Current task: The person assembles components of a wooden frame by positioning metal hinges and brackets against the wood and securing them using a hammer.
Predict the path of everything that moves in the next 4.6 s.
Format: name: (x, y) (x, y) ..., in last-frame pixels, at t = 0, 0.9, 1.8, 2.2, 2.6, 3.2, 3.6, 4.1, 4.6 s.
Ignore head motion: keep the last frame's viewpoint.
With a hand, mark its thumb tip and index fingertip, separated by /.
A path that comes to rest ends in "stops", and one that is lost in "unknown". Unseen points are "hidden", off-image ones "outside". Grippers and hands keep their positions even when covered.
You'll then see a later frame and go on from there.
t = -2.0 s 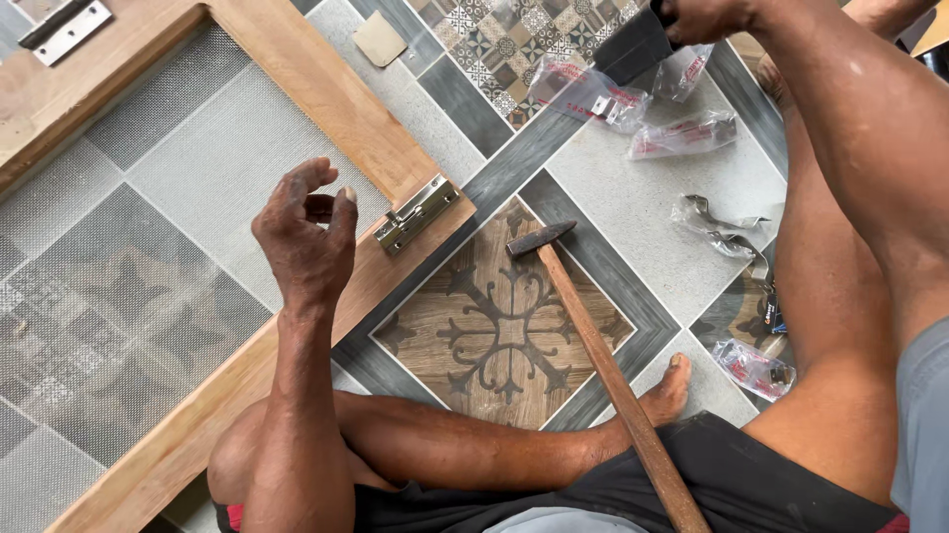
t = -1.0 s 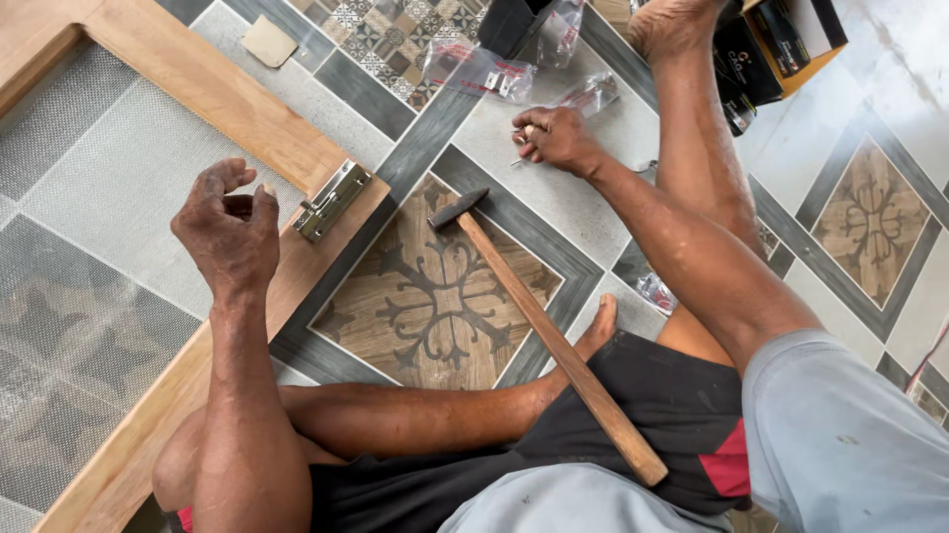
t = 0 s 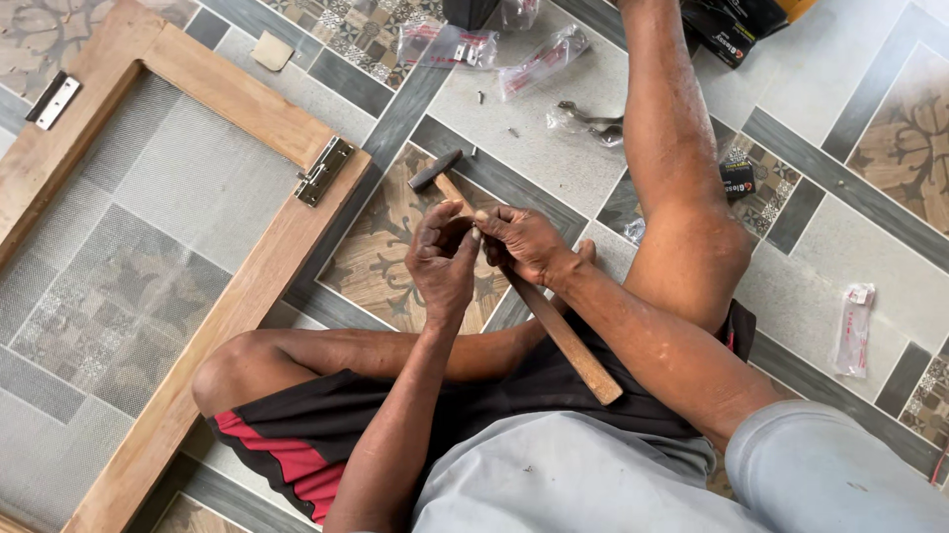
wooden-handled hammer: (515, 278) (513, 286) (505, 287) (457, 216) (466, 218) (495, 259) (495, 264) (404, 186) (404, 186)
metal sliding bolt latch: (323, 170) (323, 170) (323, 170) (323, 170) (323, 170) (323, 170) (323, 170) (290, 176) (298, 179)
small metal screw: (470, 219) (344, 172) (337, 179) (329, 174) hidden hidden hidden hidden hidden
left hand: (476, 231)/(456, 203) (346, 177)/(344, 169) (338, 183)/(330, 173) (330, 179)/(320, 166) (332, 180)/(310, 163) (332, 174)/(324, 153) (305, 212)/(297, 194) (263, 197)/(240, 177) (273, 193)/(260, 179)
right hand: (482, 217)/(481, 225) (528, 313)/(529, 280) (524, 326)/(522, 282) (506, 296)/(506, 231) (501, 280)/(497, 224) (509, 303)/(511, 250) (504, 300)/(503, 246) (330, 183)/(291, 164) (323, 182)/(306, 164)

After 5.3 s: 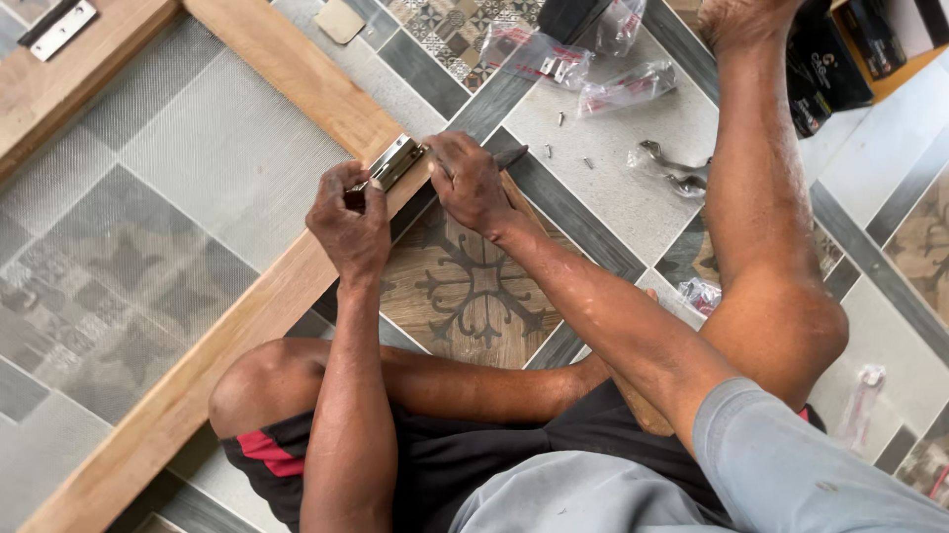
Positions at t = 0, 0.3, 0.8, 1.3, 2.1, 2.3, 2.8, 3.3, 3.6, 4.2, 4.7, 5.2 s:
wooden-handled hammer: (526, 212) (526, 212) (526, 212) (526, 212) (546, 292) (537, 302) (445, 276) (428, 256) (435, 250) (461, 212) (483, 201) (526, 195)
metal sliding bolt latch: (389, 166) (407, 157) (363, 164) stops
small metal screw: hidden hidden hidden (419, 229) (343, 206) (337, 207) (331, 201) (322, 201) (323, 202) hidden hidden hidden
left hand: (369, 184)/(362, 171) (401, 188)/(387, 161) (430, 204)/(409, 188) (418, 229)/(400, 207) (345, 206)/(346, 211) (339, 208)/(336, 212) (336, 206)/(312, 200) (334, 203)/(315, 206) (333, 203)/(315, 206) (301, 221)/(263, 200) (308, 215)/(265, 190) (310, 217)/(264, 195)
right hand: (435, 167)/(427, 141) (431, 149)/(439, 144) (437, 206)/(434, 203) (422, 236)/(421, 234) (538, 312)/(551, 263) (538, 344)/(552, 290) (506, 335)/(488, 286) (500, 325)/(480, 286) (506, 327)/(496, 279) (526, 318)/(542, 275) (528, 335)/(549, 316) (526, 331)/(554, 304)

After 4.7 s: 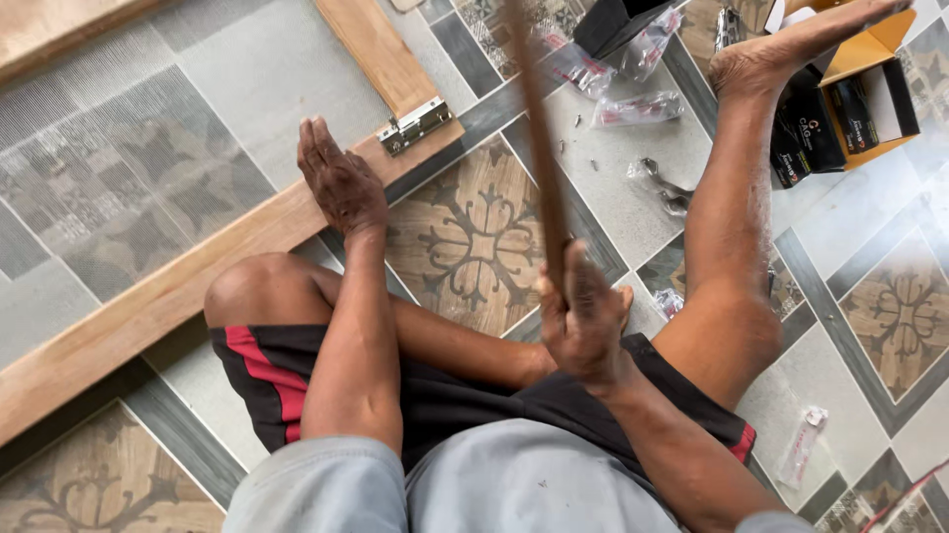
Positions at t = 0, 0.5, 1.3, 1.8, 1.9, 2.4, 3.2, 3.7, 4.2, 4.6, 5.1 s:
wooden-handled hammer: (541, 148) (574, 157) (487, 197) (503, 178) (487, 196) (464, 234) (577, 310) (608, 307) (632, 326) stops
small metal screw: (562, 147) (562, 147) (562, 147) (562, 147) (562, 147) (562, 147) (562, 147) (582, 212) (606, 289) stops
left hand: (345, 156)/(315, 121) (346, 158)/(312, 124) (344, 154)/(310, 118) (341, 150)/(309, 113) (339, 148)/(308, 110) (337, 147)/(306, 108) (494, 142)/(498, 114) (587, 132)/(594, 125) (604, 281)/(600, 262) (601, 284)/(596, 265) (602, 293)/(595, 272)
right hand: (540, 293)/(575, 262) (536, 293)/(576, 260) (516, 299)/(534, 256) (516, 299)/(543, 263) (510, 299)/(528, 264) (501, 305)/(492, 254) (567, 347)/(572, 301) (573, 352)/(586, 301) (606, 303)/(616, 282) (597, 304)/(600, 292) (598, 302)/(603, 292)

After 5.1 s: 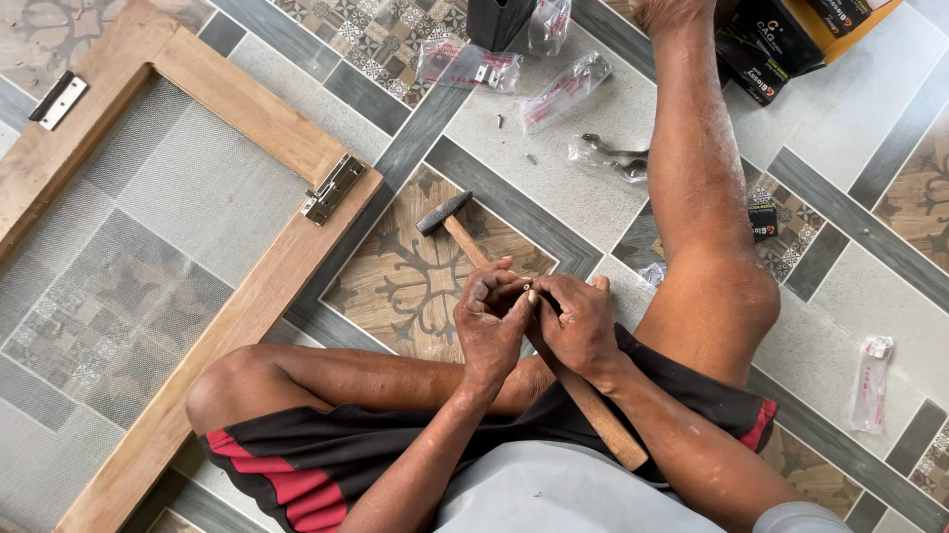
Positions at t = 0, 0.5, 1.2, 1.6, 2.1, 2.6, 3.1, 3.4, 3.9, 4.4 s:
wooden-handled hammer: (534, 335) (534, 335) (524, 310) (522, 302) (522, 304) (418, 217) (392, 208) (383, 205) (411, 209) (420, 143)
small metal screw: (528, 287) (528, 281) (348, 187) (341, 190) (337, 190) (333, 175) (328, 177) (322, 175) (330, 178) hidden
left hand: (527, 292)/(512, 273) (524, 286)/(509, 273) (353, 180)/(359, 183) (339, 188)/(351, 191) (334, 185)/(341, 191) (332, 181)/(330, 189) (326, 176)/(308, 174) (324, 176)/(305, 177) (328, 179)/(302, 176) (342, 199)/(263, 193)
right hand: (535, 298)/(534, 287) (538, 296)/(539, 286) (528, 363)/(534, 309) (531, 361)/(538, 311) (535, 362)/(536, 311) (501, 301)/(481, 241) (488, 286)/(458, 239) (485, 284)/(453, 237) (497, 288)/(477, 233) (501, 268)/(510, 233)

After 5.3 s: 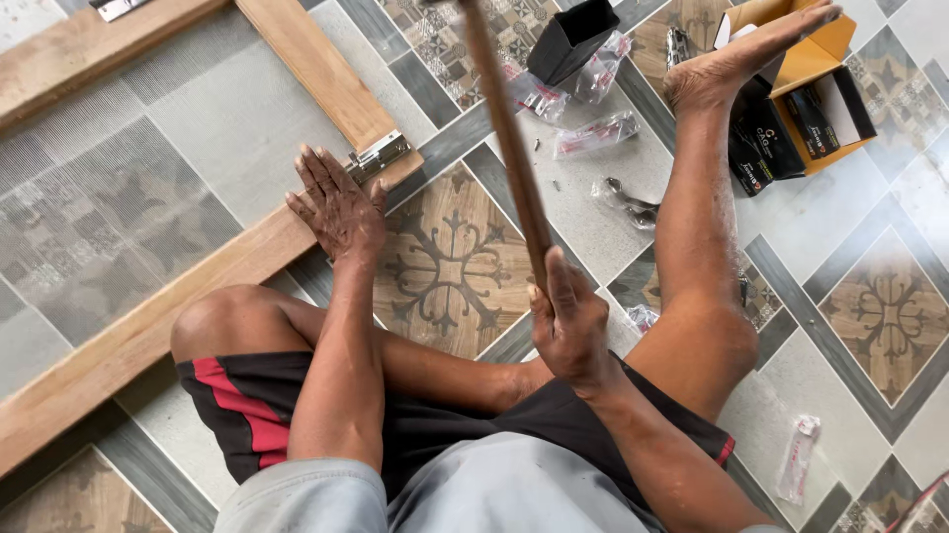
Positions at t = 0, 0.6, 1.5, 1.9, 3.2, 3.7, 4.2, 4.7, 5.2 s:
wooden-handled hammer: (517, 166) (472, 234) (481, 223) (483, 233) hidden hidden hidden hidden hidden
wooden frame with mesh screen: (148, 192) (148, 192) (148, 192) (148, 192) (148, 192) outside outside outside (130, 131)
metal sliding bolt latch: (378, 157) (378, 157) (378, 157) (378, 157) (378, 157) (378, 157) (378, 157) (463, 29) outside
left hand: (384, 185)/(319, 154) (380, 181)/(317, 151) (384, 181)/(323, 150) (395, 169)/(334, 140) (130, 265)/(69, 227) (89, 422)/outside (105, 447)/(7, 389) (191, 308)/(115, 231) (370, 163)/(326, 94)
right hand: (531, 299)/(555, 259) (510, 308)/(509, 261) (513, 304)/(511, 258) (521, 310)/(519, 261) (673, 486)/(675, 461) (827, 240)/(841, 224) (278, 321)/(217, 272) (339, 188)/(303, 140) (539, 53)/(537, 42)

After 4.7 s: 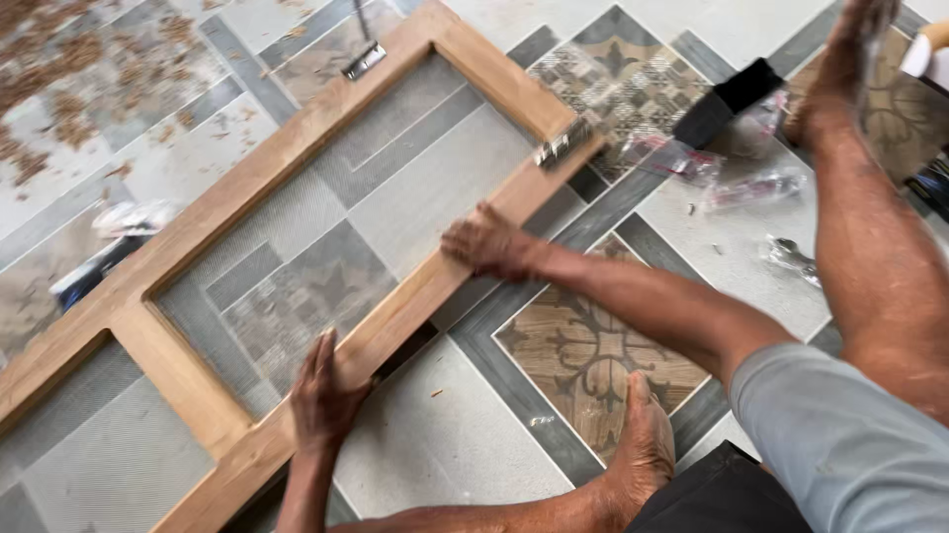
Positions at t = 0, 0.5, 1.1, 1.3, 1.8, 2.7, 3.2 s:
wooden frame with mesh screen: (222, 333) (316, 252) (299, 259) stops
metal sliding bolt latch: (564, 144) (592, 102) (620, 62) hidden hidden hidden hidden
metal pull handle: (795, 259) (795, 259) (838, 230) (854, 219) (897, 190) (351, 318) (352, 311)
left hand: (373, 384)/(330, 330) (496, 255)/(461, 209) (533, 436)/(516, 411) (528, 426)/(513, 401) (419, 377)/(407, 358) (309, 359)/(272, 331) (317, 354)/(287, 326)
right hand: (472, 277)/(444, 244) (626, 142)/(622, 133) (792, 236)/(781, 243) (801, 280)/(795, 284) (918, 204)/(915, 192) (366, 278)/(351, 256) (362, 296)/(349, 279)

